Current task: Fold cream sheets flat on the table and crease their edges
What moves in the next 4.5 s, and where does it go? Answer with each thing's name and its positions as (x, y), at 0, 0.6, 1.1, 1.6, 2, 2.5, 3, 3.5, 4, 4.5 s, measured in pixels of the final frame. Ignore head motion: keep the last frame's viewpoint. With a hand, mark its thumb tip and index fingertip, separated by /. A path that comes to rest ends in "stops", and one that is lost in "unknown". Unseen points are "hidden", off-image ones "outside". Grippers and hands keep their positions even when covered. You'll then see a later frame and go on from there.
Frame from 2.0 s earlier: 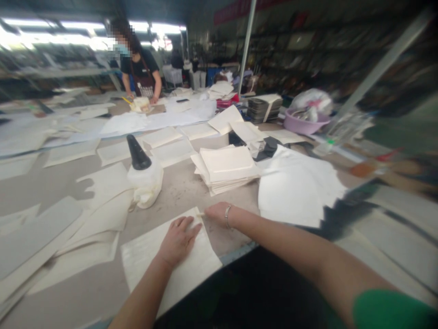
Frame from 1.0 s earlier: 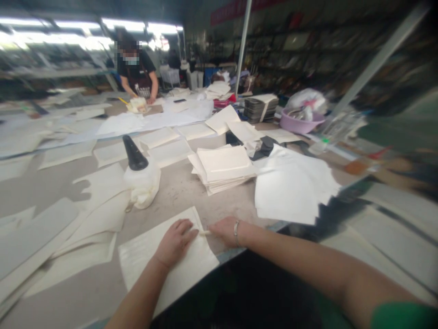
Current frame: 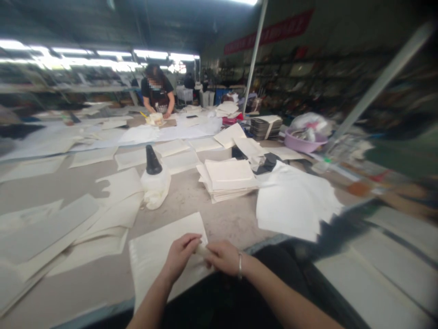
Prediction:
flat cream creasing tool: (203, 250) (207, 243) (201, 213) (207, 237) (201, 215) (209, 247) (202, 211) (200, 214) (205, 232) (205, 232)
left hand: (198, 240)/(201, 237) (202, 238)/(205, 233) (200, 255)/(208, 245) (201, 256)/(209, 252) (201, 256)/(208, 252) (200, 257)/(208, 256) (198, 257)/(208, 250) stops
right hand: (208, 257)/(209, 264) (211, 247)/(208, 243) (208, 216)/(205, 215) (216, 240)/(212, 238) (209, 222)/(204, 218) (220, 255)/(216, 252) (210, 218)/(207, 215) (209, 221)/(205, 218) (214, 237)/(211, 235) (213, 238)/(210, 235)

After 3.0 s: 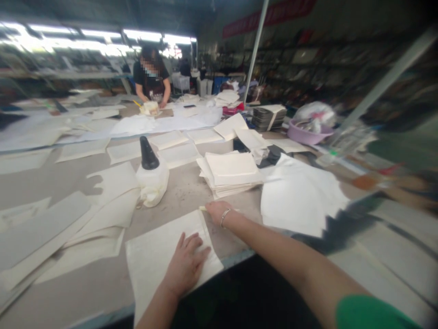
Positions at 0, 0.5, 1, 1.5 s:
flat cream creasing tool: (203, 208) (201, 212) (207, 231) (206, 232)
right hand: (212, 216)/(208, 213) (210, 219)/(206, 216) (217, 236)/(213, 234) (216, 237)/(212, 234)

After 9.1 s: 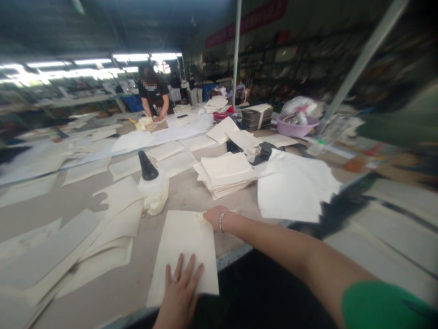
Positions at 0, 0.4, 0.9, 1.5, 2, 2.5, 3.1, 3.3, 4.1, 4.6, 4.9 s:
cream folded sheet: (185, 253) (185, 253) (189, 246) stops
flat cream creasing tool: (202, 215) (203, 234) (204, 212) (201, 220) (199, 209) (208, 250) (198, 208) (201, 217) (209, 252) (196, 208) (203, 239)
left hand: (186, 290)/(203, 267) (185, 291)/(203, 267) (205, 272)/(206, 251) (204, 270)/(208, 254) (204, 270)/(208, 255) (206, 271)/(208, 258) (205, 272)/(208, 261) stops
right hand: (211, 224)/(207, 221) (213, 248)/(208, 238) (209, 214)/(210, 216) (210, 224)/(207, 223) (207, 214)/(204, 213) (219, 255)/(215, 250) (207, 212)/(204, 212) (209, 220)/(205, 219) (220, 256)/(215, 252) (206, 212)/(202, 212) (217, 248)/(211, 242)

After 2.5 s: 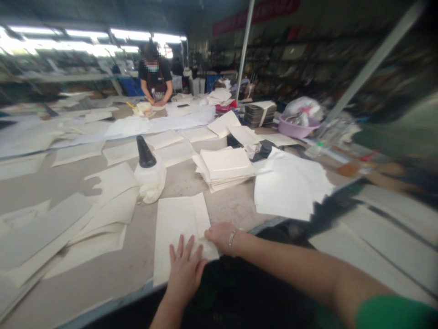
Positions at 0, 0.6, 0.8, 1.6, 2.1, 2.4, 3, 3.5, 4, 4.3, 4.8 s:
cream folded sheet: (183, 234) (182, 236) (182, 236) (182, 236) (181, 235) (182, 234) (184, 231) (189, 223) stops
flat cream creasing tool: (203, 239) (195, 199) (197, 208) (203, 242) (193, 199) (199, 229) (218, 230) (213, 222) (216, 230) (217, 232) (215, 241)
right hand: (213, 245)/(209, 240) (204, 203)/(200, 203) (205, 212)/(201, 210) (214, 246)/(209, 242) (203, 203)/(199, 204) (212, 238)/(206, 233) (222, 232)/(223, 235) (221, 222)/(220, 223) (228, 232)/(222, 231) (228, 239)/(223, 235) (227, 247)/(222, 243)

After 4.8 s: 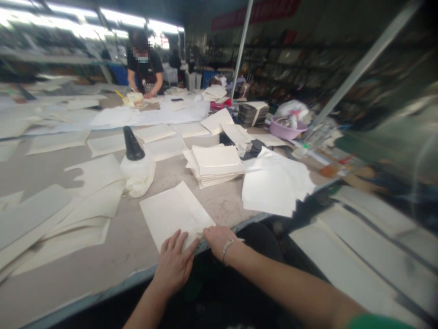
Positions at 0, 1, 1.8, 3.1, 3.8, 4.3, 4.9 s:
flat cream creasing tool: (201, 235) (215, 228) (202, 233) (204, 234) (206, 230) (208, 231) (221, 230)
left hand: (188, 255)/(198, 240) (198, 238)/(201, 227) (197, 245)/(201, 236) (197, 245)/(200, 242) (196, 245)/(199, 246) (194, 242)/(196, 243) (162, 204)/(155, 200)
right hand: (213, 240)/(208, 236) (219, 229)/(220, 232) (212, 238)/(209, 237) (213, 239)/(210, 238) (215, 236)/(213, 235) (217, 236)/(214, 235) (225, 233)/(223, 239)

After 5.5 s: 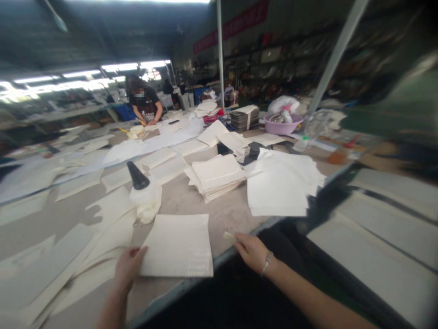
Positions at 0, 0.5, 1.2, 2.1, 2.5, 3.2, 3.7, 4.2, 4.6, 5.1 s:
flat cream creasing tool: (230, 238) (206, 226) (208, 237) (208, 219) (206, 218) (215, 241) (219, 252) (207, 219) (207, 229) (206, 219)
left hand: (146, 245)/(142, 251) (203, 276)/(211, 259) (201, 275)/(213, 261) (205, 263)/(213, 249) (215, 257)/(217, 244) (213, 258)/(218, 249) (212, 260)/(216, 258) (210, 262)/(219, 251) stops
right hand: (234, 241)/(233, 245) (213, 228)/(213, 229) (218, 243)/(213, 240) (213, 222)/(213, 223) (213, 222)/(211, 221) (226, 246)/(221, 243) (233, 261)/(228, 256) (215, 222)/(213, 221) (215, 237)/(212, 234) (214, 224)/(212, 223)

